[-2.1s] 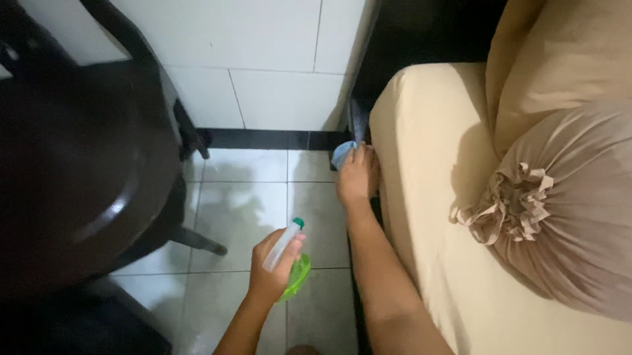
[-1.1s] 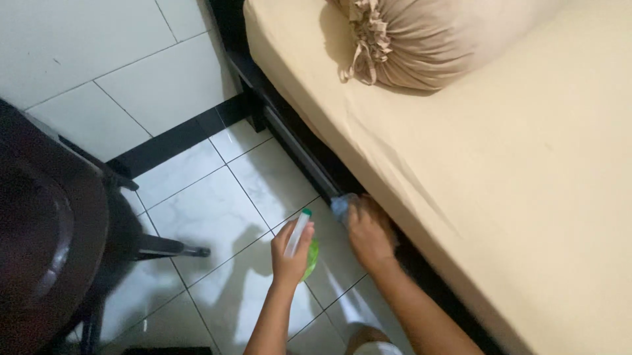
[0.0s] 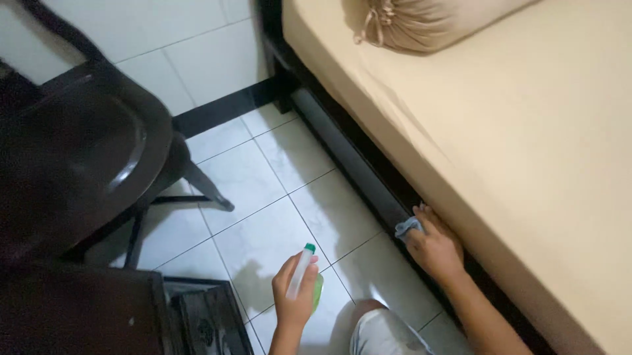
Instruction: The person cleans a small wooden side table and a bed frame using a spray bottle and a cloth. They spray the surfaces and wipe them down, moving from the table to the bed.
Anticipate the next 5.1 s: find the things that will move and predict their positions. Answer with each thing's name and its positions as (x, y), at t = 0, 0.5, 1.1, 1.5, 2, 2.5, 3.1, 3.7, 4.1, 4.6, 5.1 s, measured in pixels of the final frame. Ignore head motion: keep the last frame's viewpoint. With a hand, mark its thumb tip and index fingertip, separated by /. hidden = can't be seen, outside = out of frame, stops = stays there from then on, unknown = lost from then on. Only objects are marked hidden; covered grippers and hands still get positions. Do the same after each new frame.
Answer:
green spray bottle with white trigger head: (309, 281) (342, 306) (352, 322) outside outside outside (351, 314) outside outside outside outside
blue cleaning cloth: (409, 229) (420, 294) (426, 309) (447, 324) outside outside (401, 218) (386, 221) outside outside outside
left hand: (314, 265)/(311, 256) (345, 290)/(345, 286) (358, 309)/(354, 299) (361, 354)/(354, 338) outside outside (363, 307)/(356, 295) outside outside outside outside
right hand: (410, 240)/(413, 237) (426, 317)/(430, 311) (429, 332)/(424, 314) (452, 351)/(444, 338) outside outside (403, 232)/(401, 223) (388, 235)/(385, 224) outside outside outside

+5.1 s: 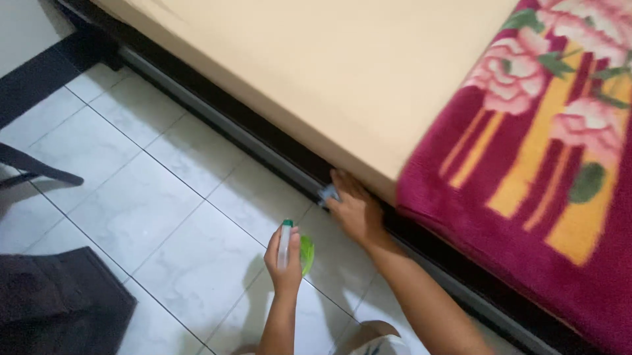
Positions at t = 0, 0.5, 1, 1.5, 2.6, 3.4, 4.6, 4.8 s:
green spray bottle with white trigger head: (296, 250) (266, 249) (338, 268) (298, 279) (384, 301) outside outside outside
blue cleaning cloth: (329, 195) (293, 147) (414, 253) (369, 213) (438, 275) outside (532, 346) outside
left hand: (295, 235)/(290, 225) (267, 234)/(264, 226) (340, 253)/(338, 247) (297, 260)/(298, 257) (398, 296)/(392, 285) outside/(451, 353) outside outside
right hand: (335, 208)/(331, 199) (294, 152)/(298, 136) (422, 266)/(422, 257) (369, 217)/(380, 198) (456, 279)/(455, 262) outside/(578, 348) (550, 351)/(558, 331) outside

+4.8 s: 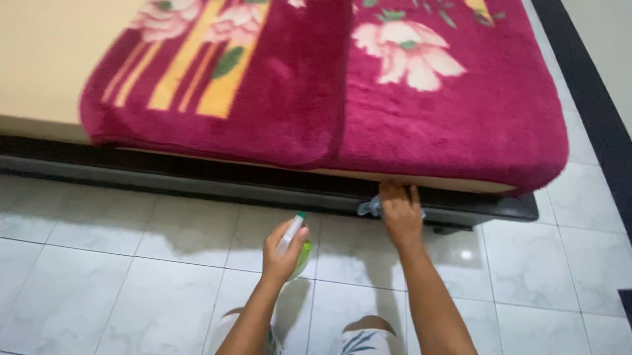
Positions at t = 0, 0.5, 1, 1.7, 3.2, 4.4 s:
green spray bottle with white trigger head: (297, 246) (322, 250) (285, 250) (322, 260) (316, 243) (297, 183)
blue cleaning cloth: (375, 207) (421, 216) (312, 196) (422, 212) (398, 202) (334, 185)
left hand: (305, 231)/(302, 224) (330, 241)/(328, 235) (297, 239)/(295, 233) (339, 246)/(337, 241) (329, 232)/(327, 230) (304, 180)/(302, 171)
right hand: (388, 204)/(385, 184) (429, 218)/(435, 208) (316, 195)/(308, 176) (429, 217)/(433, 193) (402, 209)/(418, 177) (329, 191)/(327, 173)

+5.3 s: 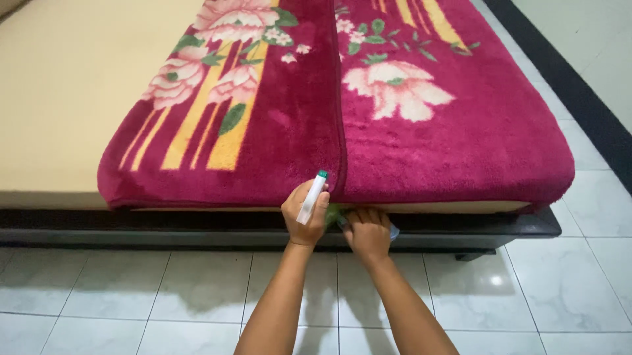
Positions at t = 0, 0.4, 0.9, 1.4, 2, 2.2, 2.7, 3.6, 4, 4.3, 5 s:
blue cleaning cloth: (389, 232) (390, 230) (391, 231) (392, 230) (392, 230) (392, 230) (391, 229) (416, 215) (426, 218) (378, 239) (406, 225)
left hand: (327, 191)/(323, 184) (325, 189)/(322, 182) (326, 190)/(322, 182) (326, 188)/(322, 180) (327, 187)/(322, 178) (327, 186)/(322, 177) (327, 187)/(320, 177) (317, 181)/(312, 170) (324, 182)/(318, 171) stops
right hand: (345, 226)/(348, 213) (343, 225)/(344, 210) (344, 226)/(343, 213) (343, 227)/(346, 216) (343, 227)/(345, 213) (345, 225)/(346, 215) (345, 225)/(346, 214) (421, 225)/(428, 222) (423, 225)/(435, 219) (341, 233)/(349, 226) (405, 233)/(417, 228)

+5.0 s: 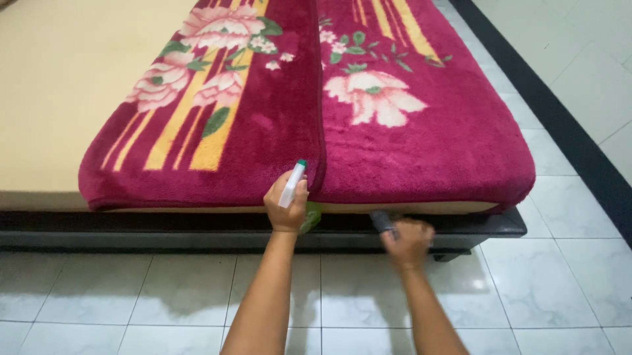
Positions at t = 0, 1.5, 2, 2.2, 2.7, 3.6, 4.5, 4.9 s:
green spray bottle with white trigger head: (301, 199) (303, 197) (307, 197) (308, 198) (301, 215) (447, 183) (508, 58) (514, 60)
blue cleaning cloth: (386, 225) (421, 217) (341, 225) (384, 220) (462, 215) (520, 178) (525, 180) (507, 163)
left hand: (304, 179)/(299, 170) (308, 179)/(301, 171) (311, 178)/(304, 170) (312, 178)/(307, 170) (299, 188)/(294, 179) (448, 163)/(448, 160) (522, 23)/(513, 20) (523, 40)/(513, 28)
right hand: (385, 232)/(396, 227) (410, 216)/(420, 217) (329, 235)/(337, 227) (380, 229)/(389, 226) (453, 220)/(462, 217) (512, 182)/(519, 173) (488, 165)/(484, 156) (471, 142)/(467, 135)

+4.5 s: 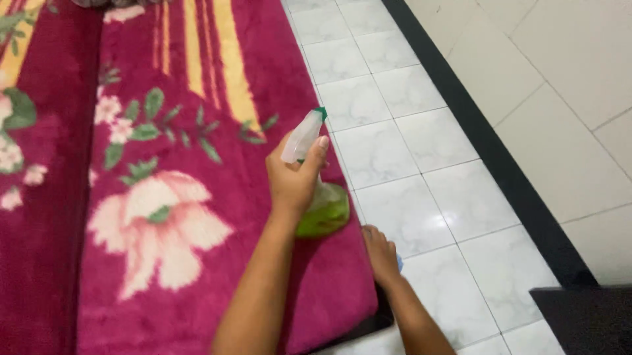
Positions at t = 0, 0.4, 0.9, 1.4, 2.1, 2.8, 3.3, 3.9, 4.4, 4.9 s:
green spray bottle with white trigger head: (316, 187) (315, 201) (306, 223) (319, 211) (309, 192) (327, 194) (443, 343) outside outside outside
blue cleaning cloth: (398, 263) (377, 245) (352, 223) (357, 237) (355, 248) (333, 176) (367, 254) (364, 292) (365, 249) (378, 289)
left hand: (323, 141)/(319, 129) (325, 168)/(315, 146) (303, 209)/(295, 184) (318, 186)/(299, 171) (313, 166)/(302, 152) (323, 180)/(303, 163) (438, 332)/(435, 320) (409, 345)/(395, 338) (408, 334)/(396, 338) (388, 320)/(379, 330)
right hand: (360, 246)/(358, 230) (341, 219)/(340, 205) (349, 229)/(345, 220) (355, 249)/(349, 235) (350, 265)/(341, 256) (325, 160)/(321, 146) (363, 257)/(355, 241) (363, 291)/(353, 281) (366, 241)/(353, 233) (380, 281)/(367, 272)

